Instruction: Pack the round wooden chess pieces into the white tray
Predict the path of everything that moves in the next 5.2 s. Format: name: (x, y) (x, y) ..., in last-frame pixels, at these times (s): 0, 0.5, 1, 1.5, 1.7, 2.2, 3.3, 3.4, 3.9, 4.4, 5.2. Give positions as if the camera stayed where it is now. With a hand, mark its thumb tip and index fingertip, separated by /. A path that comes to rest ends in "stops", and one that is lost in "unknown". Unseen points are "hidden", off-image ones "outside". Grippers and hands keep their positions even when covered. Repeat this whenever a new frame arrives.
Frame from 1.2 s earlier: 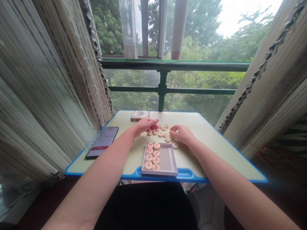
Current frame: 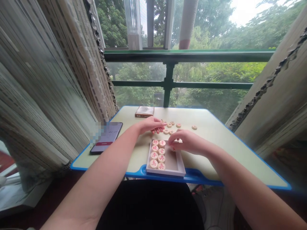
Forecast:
round wooden chess piece with red character: (171, 146) (171, 148) (163, 150) stops
round wooden chess piece with red character: hidden hidden (185, 132) (185, 132) (185, 132) (184, 131) (163, 156) (162, 155) stops
right hand: (174, 145)/(169, 146) (175, 150)/(170, 152) (164, 153)/(163, 152) (165, 152)/(163, 152) (165, 153)/(162, 152) (185, 132)/(182, 131) (163, 158)/(164, 152) (162, 160)/(163, 153) (162, 163)/(163, 156) (167, 159)/(164, 159) (177, 126)/(173, 128)

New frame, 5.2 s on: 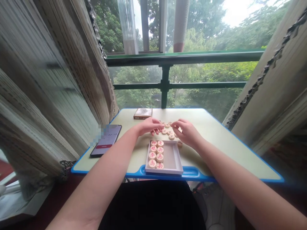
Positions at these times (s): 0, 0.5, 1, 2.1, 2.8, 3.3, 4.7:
round wooden chess piece with red character: (176, 126) (177, 126) (179, 127) (185, 121) (169, 154) (168, 154) (161, 159)
left hand: (167, 127)/(164, 130) (166, 127)/(164, 130) (166, 127)/(163, 130) (150, 124)/(149, 127) (152, 136)/(152, 140) stops
right hand: (174, 127)/(171, 128) (177, 125)/(176, 127) (179, 127)/(178, 126) (186, 118)/(184, 119) (171, 161)/(170, 155) (169, 161)/(168, 158) (164, 174)/(162, 172)

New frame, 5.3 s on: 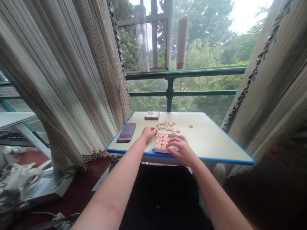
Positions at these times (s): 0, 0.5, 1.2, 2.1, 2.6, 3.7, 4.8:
white tray: (166, 144) (166, 144) (166, 144) (168, 138) (169, 134) stops
left hand: (158, 130)/(158, 132) (158, 130)/(158, 132) (158, 130)/(158, 133) (160, 127)/(161, 132) (158, 121)/(158, 121) (161, 118)/(163, 121) (161, 123)/(162, 123)
right hand: (168, 147)/(167, 148) (167, 148)/(166, 149) (169, 147)/(166, 147) (170, 147)/(170, 133) (176, 121)/(173, 121) (177, 122)/(173, 123) (180, 126)/(178, 128)

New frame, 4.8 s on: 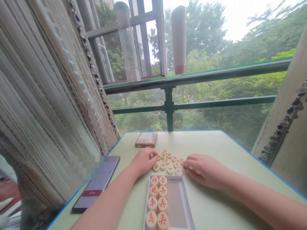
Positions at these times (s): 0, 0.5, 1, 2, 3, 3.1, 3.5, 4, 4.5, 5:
round wooden chess piece with black character: (185, 168) (184, 167) (176, 166) (177, 182) (175, 177) (176, 177) (176, 176) (175, 176) (167, 174) (167, 174)
left hand: (156, 157)/(158, 155) (160, 156)/(158, 155) (170, 153)/(167, 153) (160, 156)/(155, 163) (160, 145)/(154, 155) (155, 143)/(152, 153) (163, 154)/(155, 162) (161, 153)/(155, 160) (153, 150)/(151, 155) (156, 161)/(155, 157)
right hand: (189, 168)/(186, 171) (185, 164)/(185, 167) (175, 167)/(172, 154) (180, 184)/(175, 180) (178, 179)/(175, 177) (178, 180)/(176, 178) (177, 179)/(174, 176) (177, 177)/(179, 180) (164, 173)/(160, 163) (165, 161)/(171, 169)

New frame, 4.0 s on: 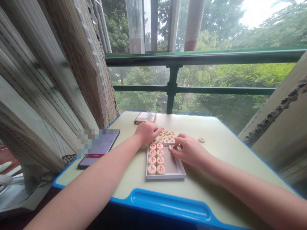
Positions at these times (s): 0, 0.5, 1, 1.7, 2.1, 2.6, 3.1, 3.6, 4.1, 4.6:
round wooden chess piece with black character: (171, 148) (165, 146) stops
round wooden chess piece with black character: hidden hidden (153, 138) (152, 131) (155, 127) (164, 129) (165, 130) (167, 132) (168, 136) (163, 154)
left hand: (162, 128)/(155, 134) (154, 126)/(151, 131) (156, 135)/(155, 133) (155, 132)/(153, 129) (160, 127)/(155, 125) (167, 125)/(166, 124) (166, 129)/(166, 128) (168, 132)/(166, 130) (167, 131)/(165, 131) (162, 128)/(160, 128)
right hand: (174, 148)/(176, 150) (163, 144)/(161, 136) (165, 134)/(169, 142) (166, 134)/(169, 142) (171, 134)/(169, 134) (169, 135)/(167, 129) (168, 136)/(168, 130) (168, 136)/(168, 129) (168, 140)/(167, 136) (163, 156)/(161, 151)

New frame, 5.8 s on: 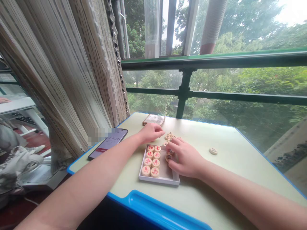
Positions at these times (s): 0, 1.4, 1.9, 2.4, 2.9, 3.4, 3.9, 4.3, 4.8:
round wooden chess piece with black character: hidden (185, 143) (184, 144) (176, 142) (169, 151) stops
right hand: (171, 159)/(167, 154) (186, 141)/(183, 138) (184, 141)/(187, 141) (177, 142)/(175, 140) (173, 153)/(169, 152) (172, 152)/(168, 148) (172, 152)/(167, 150) (173, 152)/(168, 149) (174, 153)/(168, 150)

